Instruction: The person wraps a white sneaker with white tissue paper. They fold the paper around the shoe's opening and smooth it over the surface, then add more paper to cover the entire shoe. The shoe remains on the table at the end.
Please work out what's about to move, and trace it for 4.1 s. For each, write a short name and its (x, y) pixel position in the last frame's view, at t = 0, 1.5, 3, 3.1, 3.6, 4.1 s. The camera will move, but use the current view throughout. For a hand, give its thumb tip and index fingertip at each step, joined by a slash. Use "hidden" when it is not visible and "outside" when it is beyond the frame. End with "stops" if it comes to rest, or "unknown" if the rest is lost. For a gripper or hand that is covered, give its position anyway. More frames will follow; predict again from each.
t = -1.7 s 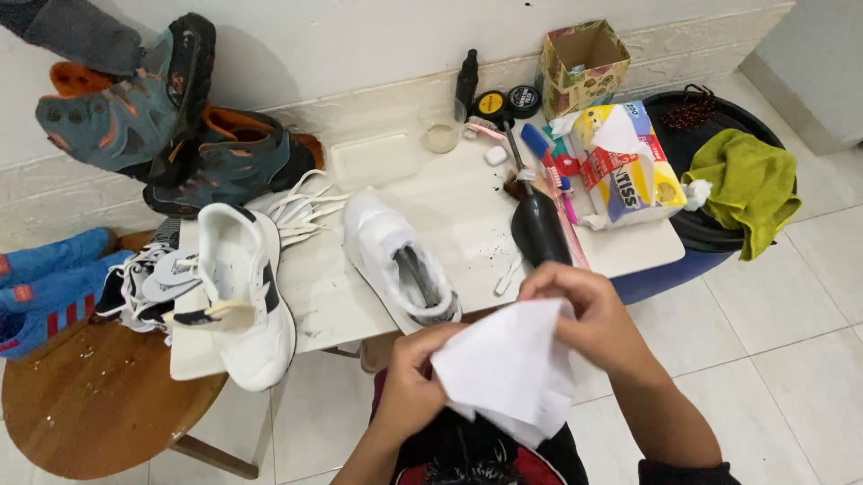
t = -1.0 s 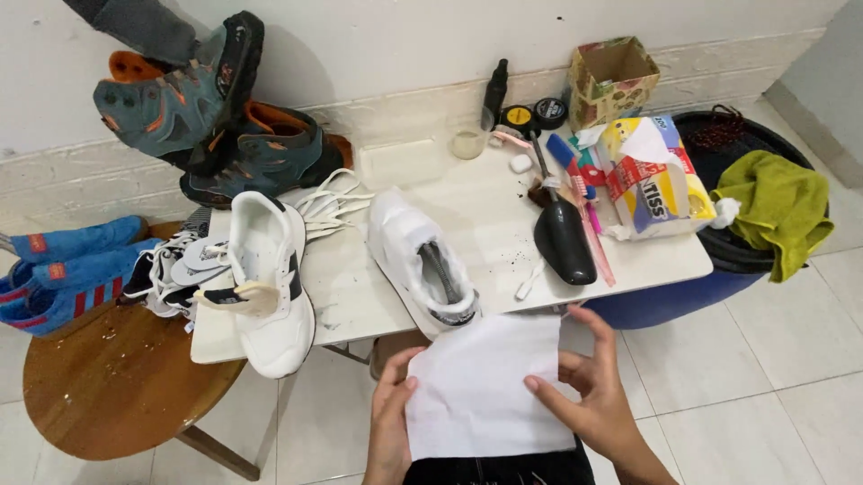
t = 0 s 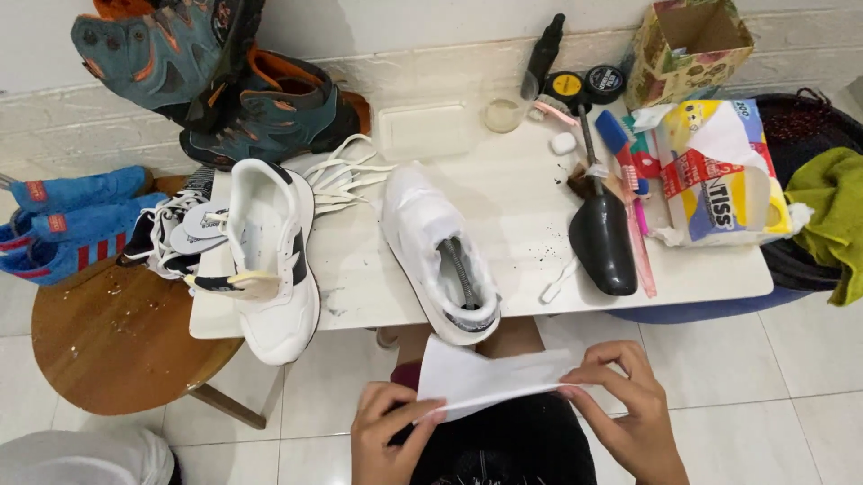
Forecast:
white tissue sheet: (491, 377) (482, 348) (499, 355) (499, 355) (487, 344) (481, 340)
left hand: (440, 410)/(444, 400) (416, 351)/(422, 351) (519, 377)/(502, 381) (509, 379)/(501, 381) (431, 349)/(433, 351) (403, 356)/(407, 347)
right hand: (562, 387)/(563, 383) (553, 338)/(550, 334) (533, 344)/(533, 345) (530, 344)/(531, 347) (555, 321)/(554, 318) (555, 320)/(546, 315)

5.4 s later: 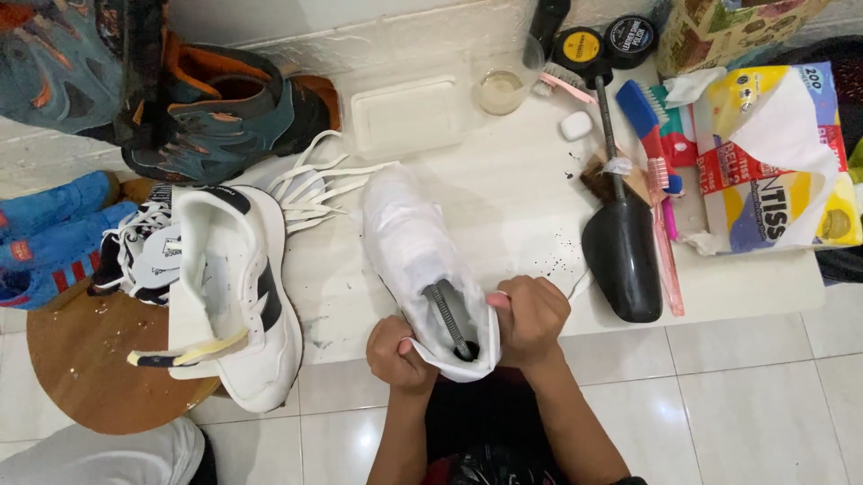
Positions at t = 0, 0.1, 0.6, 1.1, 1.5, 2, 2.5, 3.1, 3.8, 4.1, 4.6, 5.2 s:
left hand: (399, 346)/(412, 337) (401, 349)/(414, 342) (463, 382)/(424, 385) (479, 372)/(444, 386) (462, 375)/(440, 389) (463, 364)/(421, 370) (453, 366)/(399, 361) (474, 448)/(434, 363) (408, 420)/(390, 357) (411, 443)/(411, 361) (477, 422)/(462, 378) (459, 431)/(465, 373)
right hand: (482, 301)/(498, 305) (482, 297)/(495, 286) (502, 355)/(513, 346) (482, 367)/(509, 351) (482, 377)/(520, 370) (490, 356)/(526, 343) (489, 355)/(518, 323) (470, 423)/(498, 333) (502, 374)/(475, 307) (512, 401)/(501, 312) (491, 431)/(496, 369) (528, 394)/(491, 351)

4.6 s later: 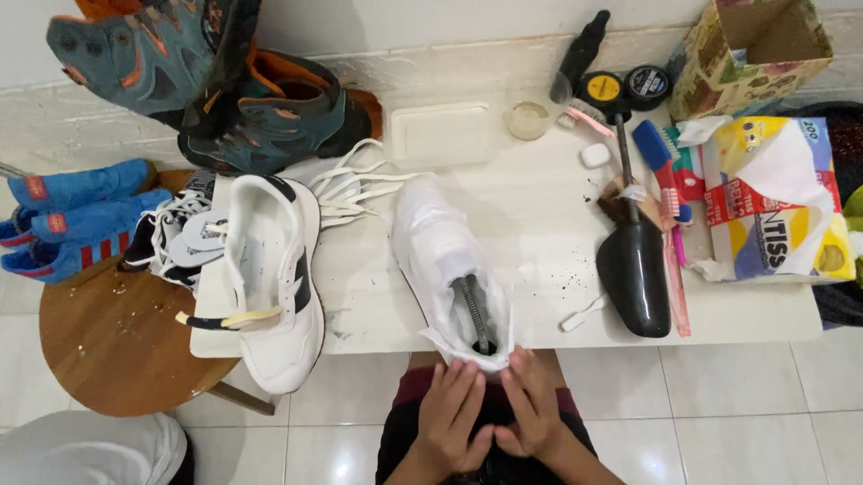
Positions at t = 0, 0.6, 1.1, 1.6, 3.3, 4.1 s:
left hand: (489, 428)/(477, 382) (482, 420)/(489, 369) (480, 426)/(485, 371) (450, 418)/(462, 334) (438, 382)/(422, 328) (404, 394)/(378, 348)
right hand: (503, 437)/(511, 375) (549, 392)/(513, 353) (528, 408)/(509, 365) (545, 391)/(491, 326) (525, 391)/(523, 308) (562, 358)/(540, 281)

